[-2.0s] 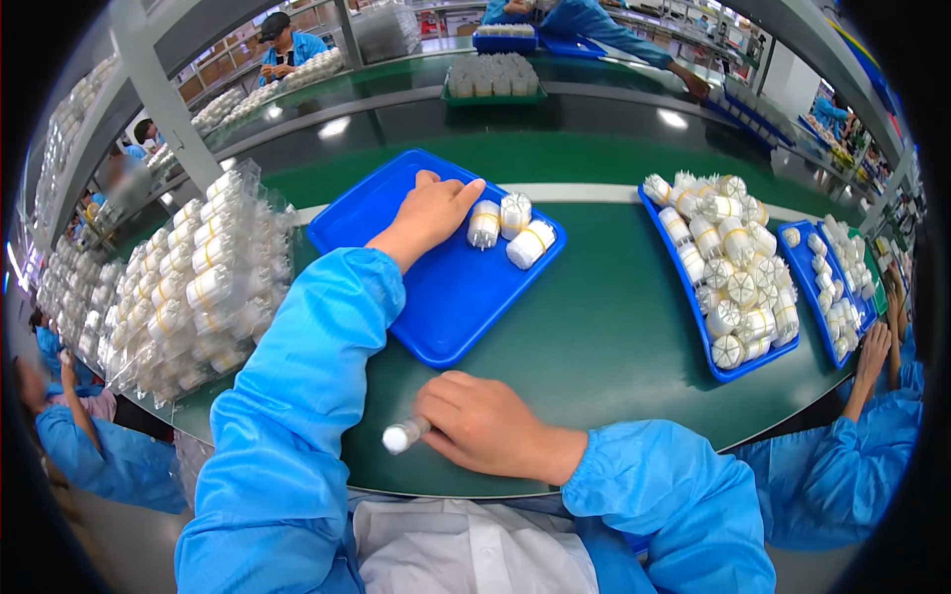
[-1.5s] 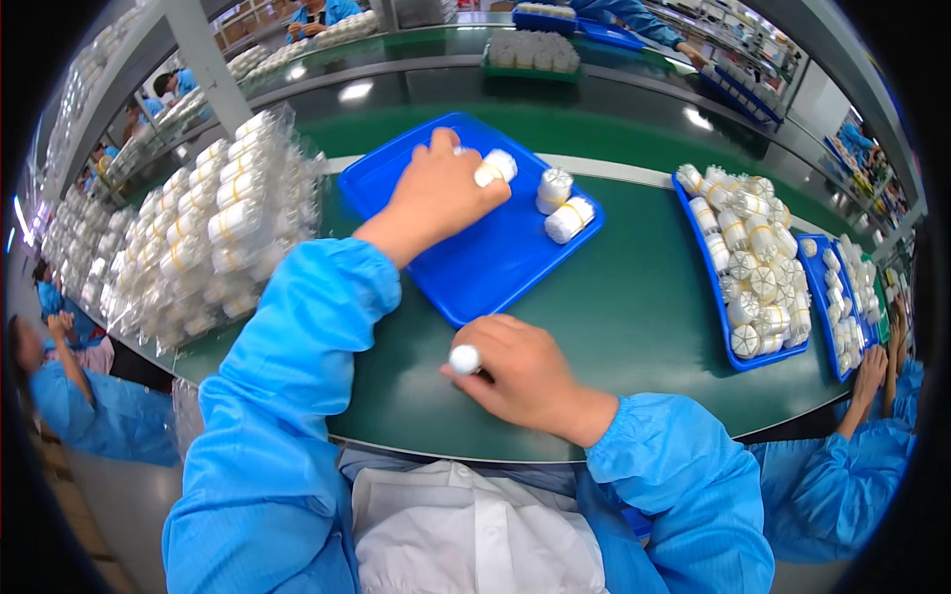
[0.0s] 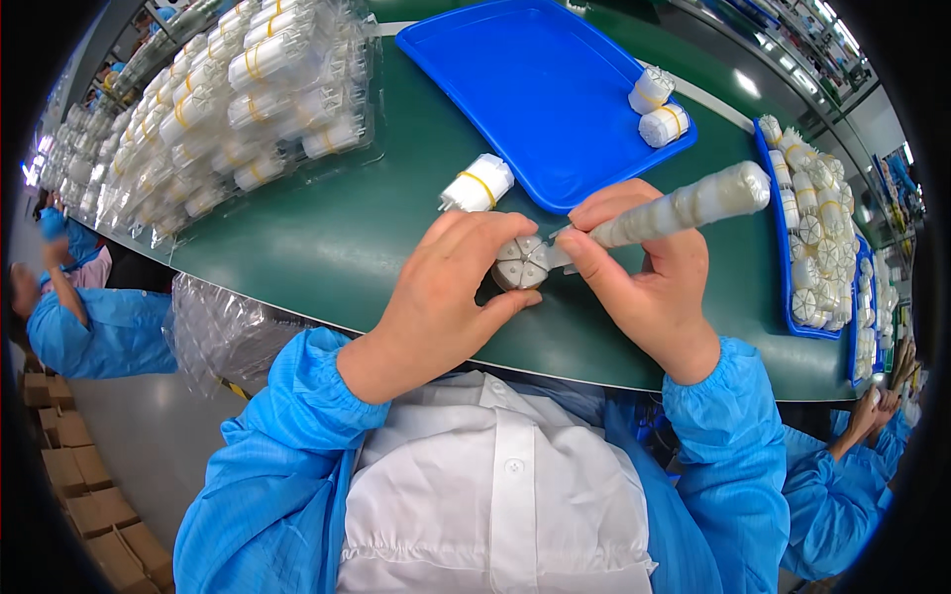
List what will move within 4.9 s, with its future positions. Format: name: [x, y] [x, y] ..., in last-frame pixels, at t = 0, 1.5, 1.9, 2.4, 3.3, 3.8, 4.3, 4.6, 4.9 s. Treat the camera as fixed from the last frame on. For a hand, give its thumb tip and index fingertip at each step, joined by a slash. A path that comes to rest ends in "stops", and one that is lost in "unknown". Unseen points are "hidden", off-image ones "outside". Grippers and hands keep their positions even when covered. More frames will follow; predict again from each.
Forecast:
tape-wrapped blade tool: [661, 215] [650, 212] [654, 201] [660, 200] [661, 197] [674, 188] [658, 207] [670, 190] [662, 195]
white bundle with yellow band: [522, 263] [531, 262] [534, 261] [536, 261] [356, 199] stops
white bundle with yellow band: [477, 186] [477, 186] [477, 186] [477, 186] [473, 184] [526, 250] stops
left hand: [524, 295]/[527, 229] [534, 289]/[534, 209] [541, 292]/[539, 208] [544, 298]/[539, 206] [470, 227]/[448, 172] [526, 274]/[531, 210] [540, 280]/[542, 208] [530, 280]/[529, 185] [529, 282]/[533, 189]
right hand: [562, 240]/[583, 226] [559, 235]/[574, 224] [565, 230]/[579, 222] [569, 227]/[581, 216] [587, 215]/[600, 209] [584, 202]/[599, 198] [567, 225]/[582, 215] [579, 212]/[590, 202] [567, 220]/[581, 211]

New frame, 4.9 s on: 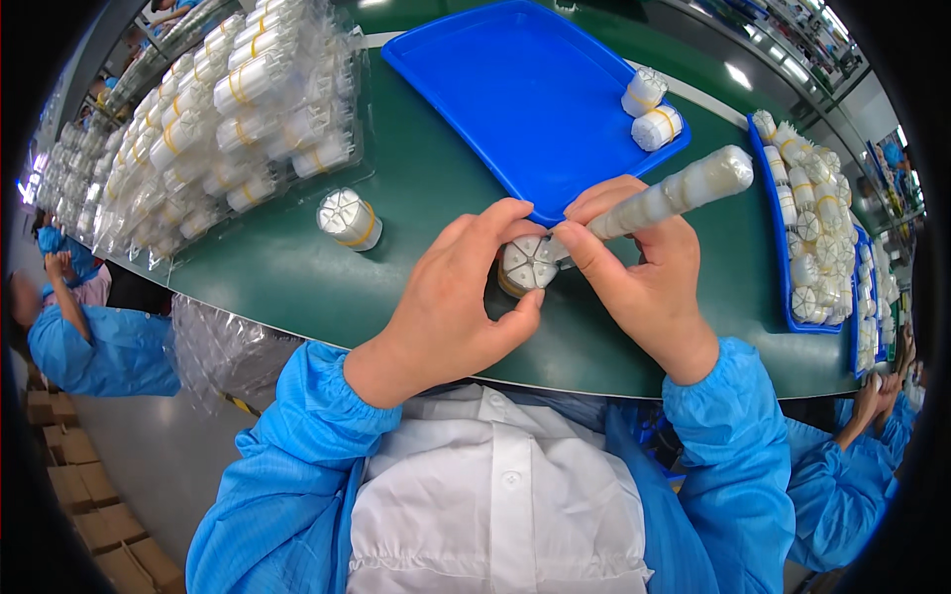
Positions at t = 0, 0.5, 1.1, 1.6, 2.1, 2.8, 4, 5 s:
tape-wrapped blade tool: [657, 203] [658, 190] [662, 196] [671, 190] [676, 201] [640, 219] [625, 229] [625, 214]
white bundle with yellow band: [348, 218] [348, 218] [348, 218] [348, 218] [348, 218] [328, 246] hidden hidden
white bundle with yellow band: [528, 264] [528, 264] [528, 265] [528, 265] [515, 283] [348, 221] hidden hidden
left hand: [525, 294]/[525, 202] [532, 293]/[527, 198] [529, 294]/[527, 200] [528, 298]/[525, 202] [526, 306]/[525, 241] [364, 235]/[332, 192] [101, 161]/[101, 149] [244, 357]/[241, 348]
right hand: [561, 233]/[575, 223] [567, 223]/[578, 210] [568, 225]/[580, 215] [573, 222]/[583, 213] [578, 222]/[590, 215] [571, 236]/[583, 232] [565, 248]/[576, 240] [566, 237]/[577, 237]

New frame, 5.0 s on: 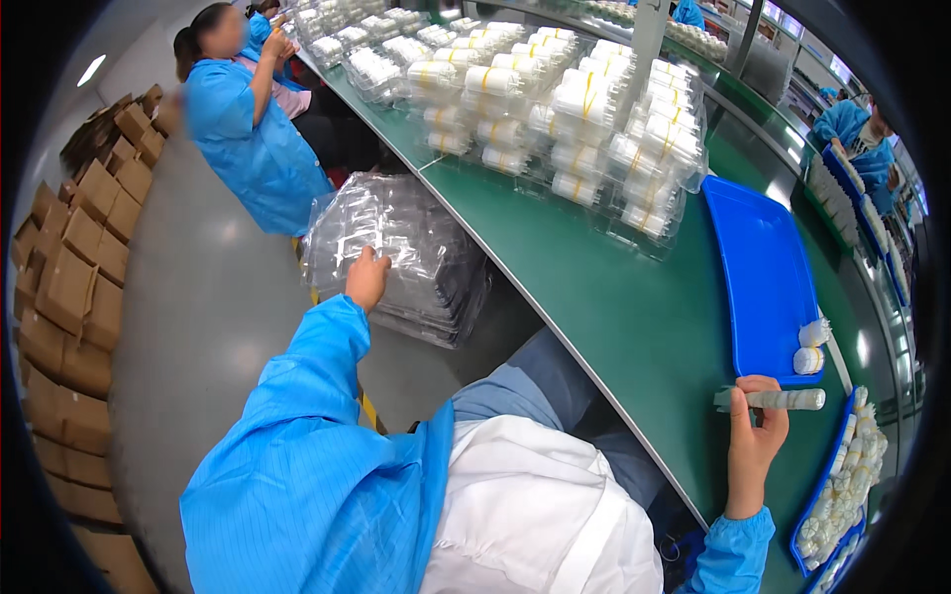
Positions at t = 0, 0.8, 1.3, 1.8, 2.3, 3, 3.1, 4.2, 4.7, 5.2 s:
tape-wrapped blade tool: [773, 399] [757, 411] [749, 417] [731, 441] [786, 431] [783, 338] [783, 337] [796, 364] [709, 364] [753, 407]
empty blue plastic tray: [767, 279] [767, 279] [767, 279] [767, 279] [767, 279] [767, 279] [767, 279] [767, 279] [767, 279] [758, 306]
white bundle with yellow band: [814, 334] [814, 334] [814, 334] [814, 334] [801, 347] [780, 367] [780, 366] [820, 369] [789, 369] [757, 369]
white bundle with yellow band: [808, 359] [808, 359] [808, 359] [808, 359] [784, 357] [707, 336] [704, 338] [729, 329] [682, 352] [696, 359]
clear plastic blister tray: [379, 241] outside [583, 64] [550, 86] stops
left hand: [383, 272]/[388, 263] [335, 75]/[338, 63] [498, 70]/[529, 64] [791, 323]/[807, 308] [794, 342]/[804, 347] [731, 340]/[742, 326] [726, 345]/[736, 330] [758, 278]/[754, 307] [687, 392]/[716, 357] [713, 385]/[743, 364]
right hand: [736, 391]/[740, 395] [716, 402]/[728, 402] [712, 404]/[726, 405] [722, 423]/[738, 419] [783, 428]/[796, 415] [774, 359]/[780, 373] [774, 359]/[780, 371] [780, 377]/[810, 348] [703, 399]/[729, 363] [765, 424]/[770, 400]

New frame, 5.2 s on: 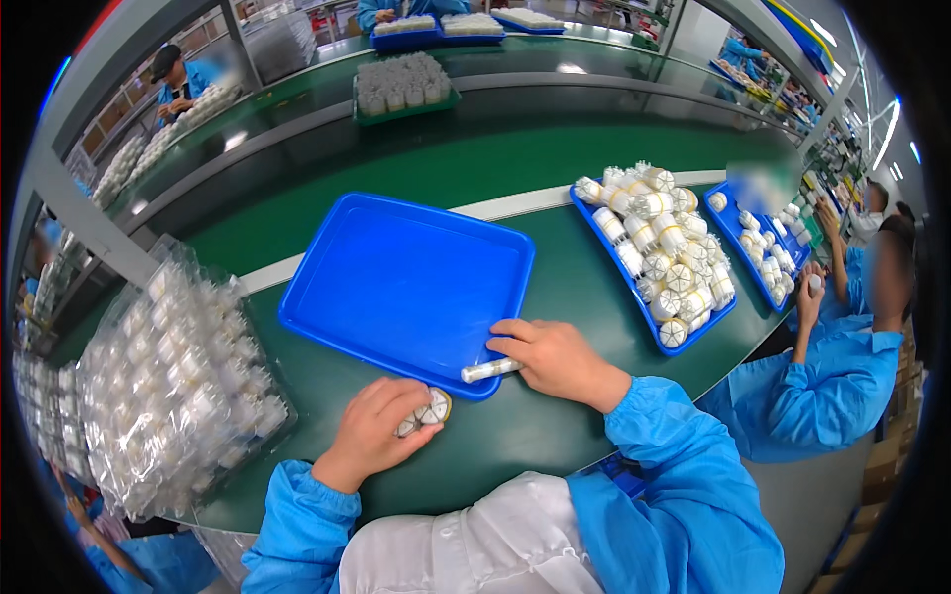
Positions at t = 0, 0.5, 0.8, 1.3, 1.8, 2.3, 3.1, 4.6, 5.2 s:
tape-wrapped blade tool: [492, 368] [506, 363] [593, 370] [862, 135] hidden outside hidden [518, 231] [546, 326]
empty blue plastic tray: [410, 290] [428, 267] [486, 171] hidden outside outside hidden hidden hidden
white bundle with yellow band: [432, 405] [428, 400] [425, 397] [427, 391] [400, 374] [396, 371] [396, 365] [420, 379] [420, 379]
white bundle with yellow band: [407, 422] [399, 411] [398, 402] [406, 398] [387, 385] [383, 384] [400, 393] [385, 394] [409, 396]
green tray of upright white bundles: [403, 88] [403, 88] [403, 88] [403, 88] [403, 88] [403, 88] [410, 86] [420, 250] [391, 261]
left hand: [435, 424]/[429, 394] [428, 413]/[421, 385] [428, 405]/[417, 378] [434, 398]/[423, 369] [414, 382]/[394, 359] [409, 378]/[390, 353] [418, 382]/[395, 350] [329, 327]/[341, 316] [425, 416]/[401, 376]
right hand: [519, 357]/[498, 344] [528, 338]/[512, 324] [604, 326]/[603, 311] [847, 113]/[858, 84] unknown

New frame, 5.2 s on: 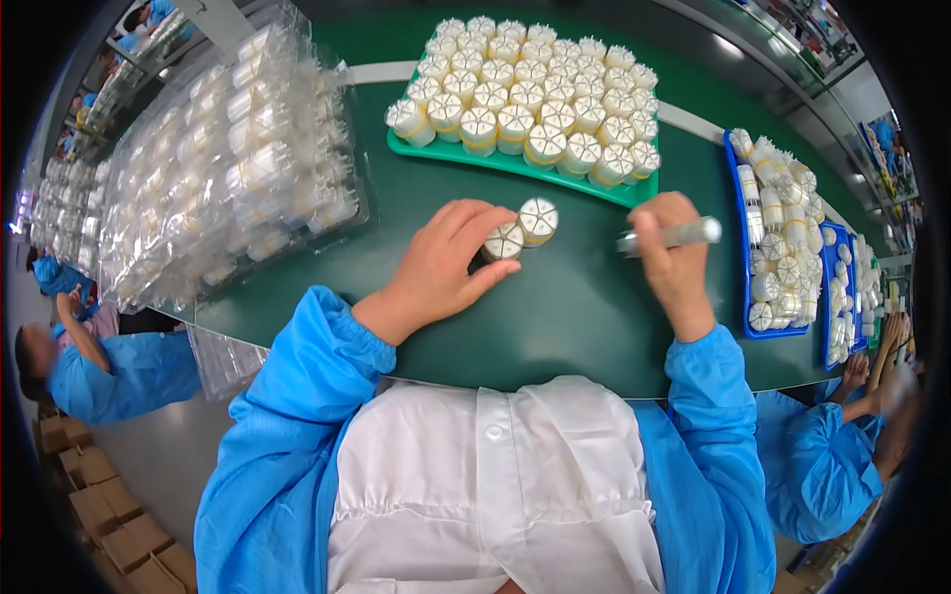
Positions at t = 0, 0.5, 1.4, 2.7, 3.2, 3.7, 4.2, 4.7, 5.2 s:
tape-wrapped blade tool: [672, 236] [635, 243] [614, 246] [567, 227] [601, 238] [610, 236] [609, 232] [690, 213] [609, 44]
left hand: [511, 269]/[508, 214] [438, 333]/[437, 332] [343, 487]/[357, 461] [376, 347]/[381, 328] [340, 430]/[350, 412] [338, 472]/[346, 456] [339, 465]/[347, 452] [360, 260]/[372, 243] [426, 125]/[421, 90]
right hand: [627, 212]/[638, 225] [580, 243]/[593, 243] [570, 248]/[585, 247] [553, 240]/[571, 244] [566, 242]/[584, 244] [570, 242]/[583, 243] [570, 241]/[584, 242] [669, 159]/[664, 134] [628, 71]/[614, 58]

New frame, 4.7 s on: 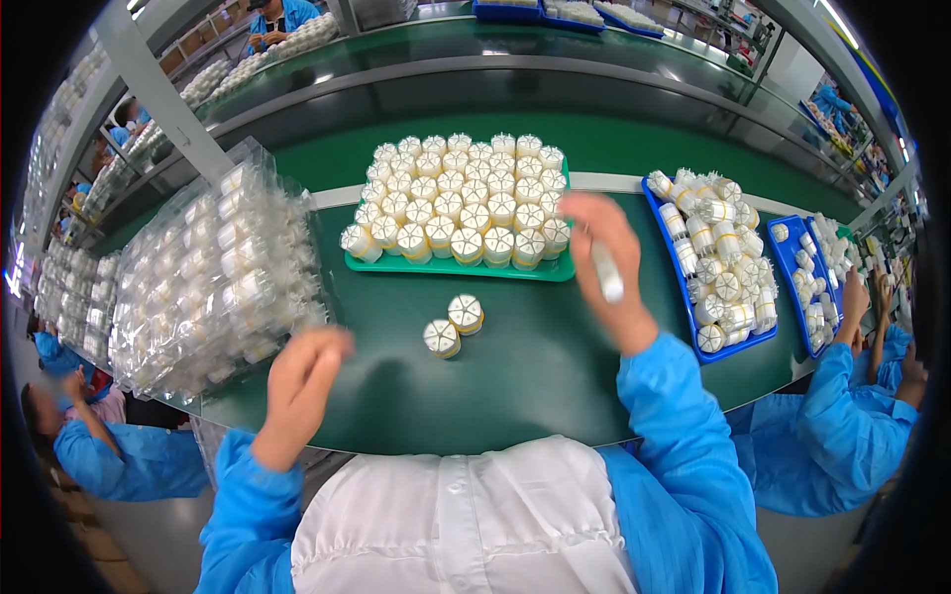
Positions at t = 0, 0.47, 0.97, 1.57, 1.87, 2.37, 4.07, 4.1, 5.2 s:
tape-wrapped blade tool: [605, 270] [525, 133] [507, 145] [798, 352] [770, 364] [770, 360] [618, 148] [631, 155] [637, 222]
white bundle with yellow band: [465, 313] [465, 313] [465, 313] [465, 313] [465, 313] [465, 313] [465, 313] [465, 313] [493, 310]
white bundle with yellow band: [441, 337] [441, 337] [441, 337] [441, 337] [441, 337] [441, 337] [441, 337] [441, 337] [460, 318]
green tray of upright white bundles: [462, 205] [474, 204] [471, 206] [517, 213] stops
blue tray heaped with white bundles: [715, 260] [715, 260] [715, 260] [715, 260] [715, 260] [708, 268] [454, 185] [454, 184] [467, 187]
left hand: [333, 356]/[342, 342] [374, 242]/[371, 210] [427, 264]/[394, 215] [514, 194]/[510, 163] [664, 118]/[641, 133] [674, 163]/[662, 174] [317, 176]/[327, 191] [314, 175]/[324, 191] [484, 328]/[477, 301]
right hand: [576, 228]/[566, 208] [544, 154]/[533, 145] [530, 158]/[511, 141] [770, 317]/[766, 306] [753, 354]/[752, 341] [746, 352]/[746, 347] [595, 163]/[586, 163] [601, 165]/[593, 164] [612, 218]/[617, 244]

